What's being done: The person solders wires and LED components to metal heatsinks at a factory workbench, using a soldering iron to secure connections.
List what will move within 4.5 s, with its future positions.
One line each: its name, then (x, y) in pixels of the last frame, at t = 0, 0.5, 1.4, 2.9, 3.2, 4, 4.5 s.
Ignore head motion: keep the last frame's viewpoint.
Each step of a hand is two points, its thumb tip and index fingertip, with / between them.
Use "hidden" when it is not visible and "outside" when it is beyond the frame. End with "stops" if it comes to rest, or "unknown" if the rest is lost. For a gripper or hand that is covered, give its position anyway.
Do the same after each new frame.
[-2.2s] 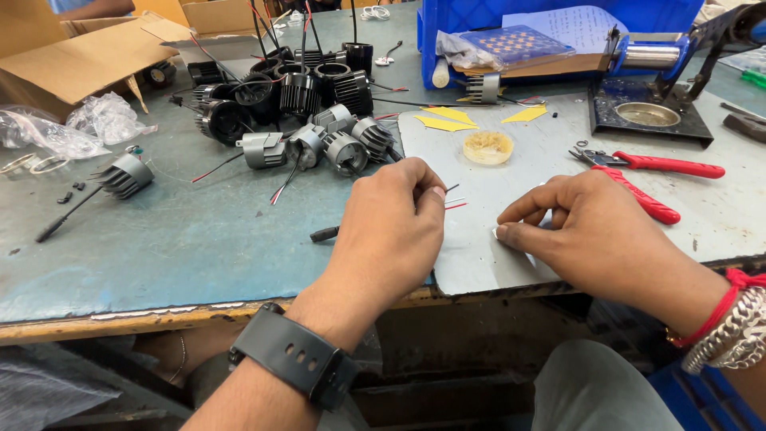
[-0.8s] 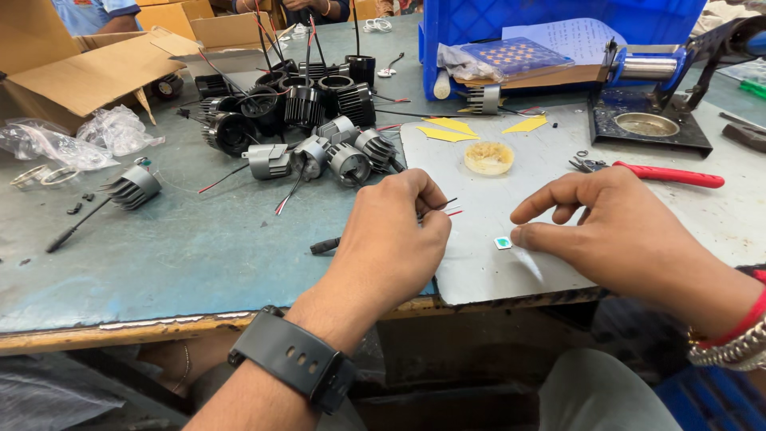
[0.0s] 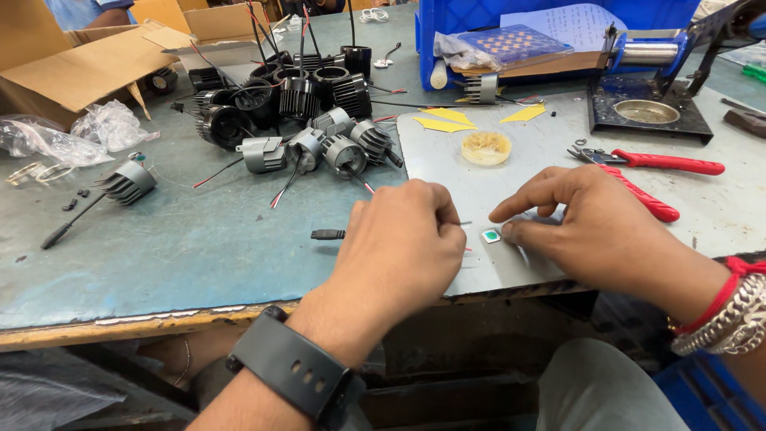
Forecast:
blue soldering iron: (758, 24) (758, 24) (758, 24) (758, 24) (758, 24) outside outside
left hand: (447, 228)/(447, 236) (445, 235)/(447, 241) (445, 236)/(445, 240) (462, 245)/(445, 243) stops
right hand: (500, 232)/(496, 221) (496, 236)/(492, 227) (489, 236)/(494, 228) (490, 241)/(480, 236) (505, 230)/(497, 224) (731, 28)/(737, 45) (742, 50)/(744, 58)

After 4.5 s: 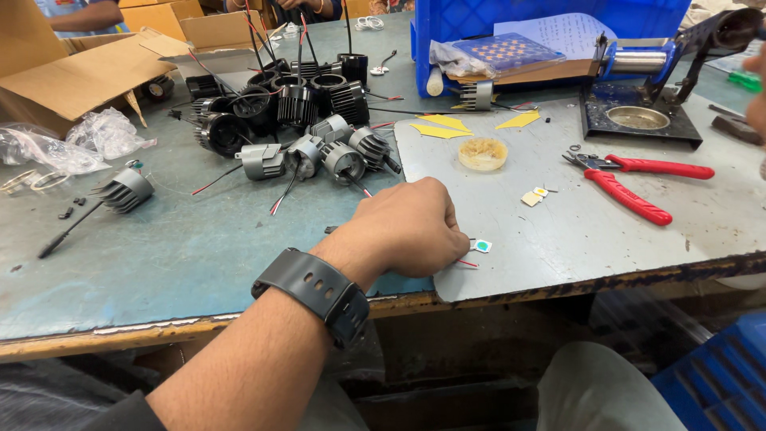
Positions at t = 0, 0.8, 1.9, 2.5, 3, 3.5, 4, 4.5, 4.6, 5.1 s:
blue soldering iron: (748, 48) hidden (664, 190) (658, 196) (668, 187) (681, 172) (665, 139) (566, 128) (549, 154) (509, 174)

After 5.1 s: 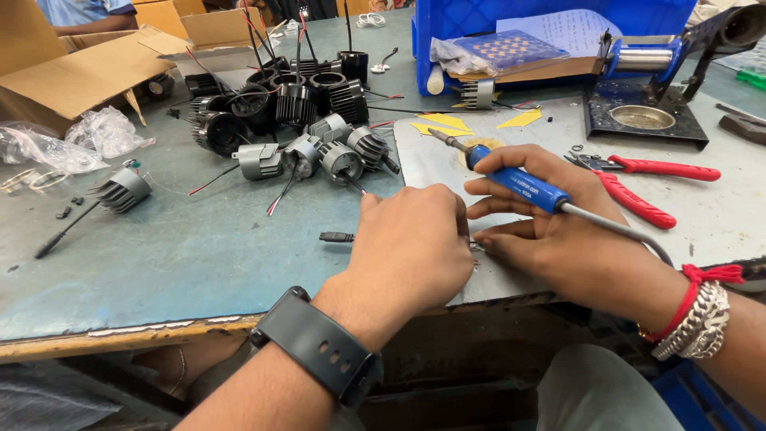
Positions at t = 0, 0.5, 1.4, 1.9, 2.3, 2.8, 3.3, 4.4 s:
white LED chip with green centre: (478, 245) (477, 245) (480, 246) (480, 245) (481, 247) (479, 246) (481, 250) (486, 230)
blue soldering iron: (505, 175) (505, 172) (587, 99) (629, 158) (647, 182) (653, 175) (647, 186) (522, 156)
left hand: (449, 247)/(451, 254) (457, 247)/(444, 240) (454, 249)/(446, 248) (449, 250)/(447, 246) (451, 248)/(448, 247) (450, 249)/(449, 249) (451, 251)/(449, 250) (443, 235)/(453, 234)
right hand: (484, 237)/(477, 176) (488, 238)/(481, 170) (587, 71)/(568, 55) unknown

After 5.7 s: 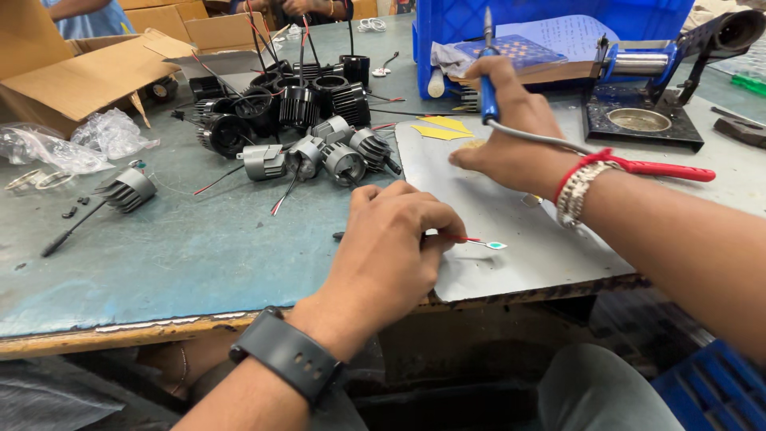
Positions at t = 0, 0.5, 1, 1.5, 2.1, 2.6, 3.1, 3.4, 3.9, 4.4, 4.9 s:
grey finned heatsink with wires and black plug: (339, 236) (340, 239) (345, 236) (347, 236) (354, 232) (387, 217) (390, 218) (392, 217) (396, 219) (383, 217) (385, 215)
white LED chip with green centre: (496, 245) (493, 237) (488, 251) (475, 250) (480, 258) (475, 256) (470, 253) (467, 251) stops
blue soldering iron: (488, 84) (510, 132) (504, 160) (496, 152) (484, 154) (476, 156) (489, 157) (486, 159) (491, 159) stops
round dish of yellow flux: (469, 150) (491, 142) (529, 129) stops
left hand: (446, 241)/(457, 243) (443, 238)/(454, 245) (447, 242)/(454, 249) (450, 237)/(456, 245) (457, 231)/(465, 236) (463, 261)/(467, 264) (466, 264)/(463, 264) (463, 260)/(454, 260) (457, 250)/(449, 259) (458, 251)/(439, 227) (467, 253)/(430, 205)
right hand: (464, 155)/(480, 76) (487, 200)/(493, 125) (487, 239)/(482, 154) (485, 239)/(473, 155) (495, 253)/(464, 155) (482, 251)/(456, 156) (480, 245)/(467, 157) (473, 249)/(467, 157) (472, 247)/(474, 154) stops

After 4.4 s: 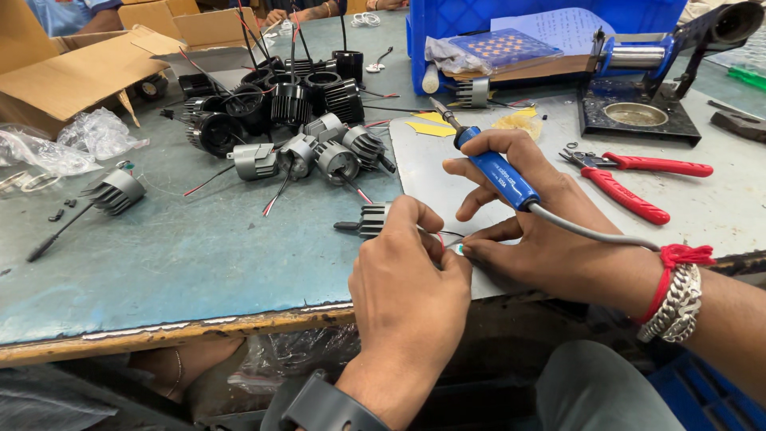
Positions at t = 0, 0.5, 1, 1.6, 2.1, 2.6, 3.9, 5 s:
blue soldering iron: (486, 158) (487, 160) (490, 159) (490, 160) (491, 162) (495, 161) (697, 90) (633, 191)
left hand: (452, 251)/(432, 227) (461, 253)/(423, 205) (459, 252)/(440, 235) (449, 246)/(437, 221) (456, 253)/(430, 220) (461, 254)/(434, 215) stops
right hand: (463, 248)/(465, 154) (466, 249)/(469, 156) (469, 245)/(472, 154) (466, 245)/(470, 154) (470, 244)/(471, 155) (479, 244)/(482, 154) (709, 112)/(693, 98) (700, 187)/(656, 163)

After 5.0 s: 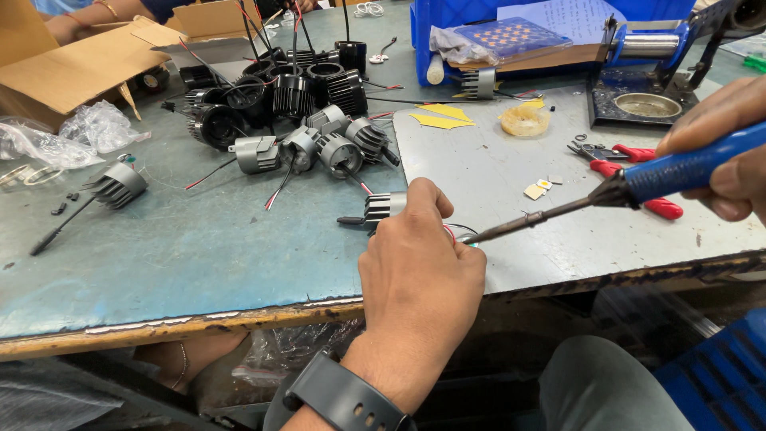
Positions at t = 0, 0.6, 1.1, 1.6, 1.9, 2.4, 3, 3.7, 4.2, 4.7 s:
right hand: (709, 178)/(665, 154) (716, 162)/(674, 138) (709, 168)/(667, 144) (715, 164)/(684, 141) (711, 185)/(694, 169) (728, 183)/(706, 163) (717, 170)/(679, 145) (708, 169)/(673, 153) (723, 179)/(687, 151) (722, 170)/(693, 151)

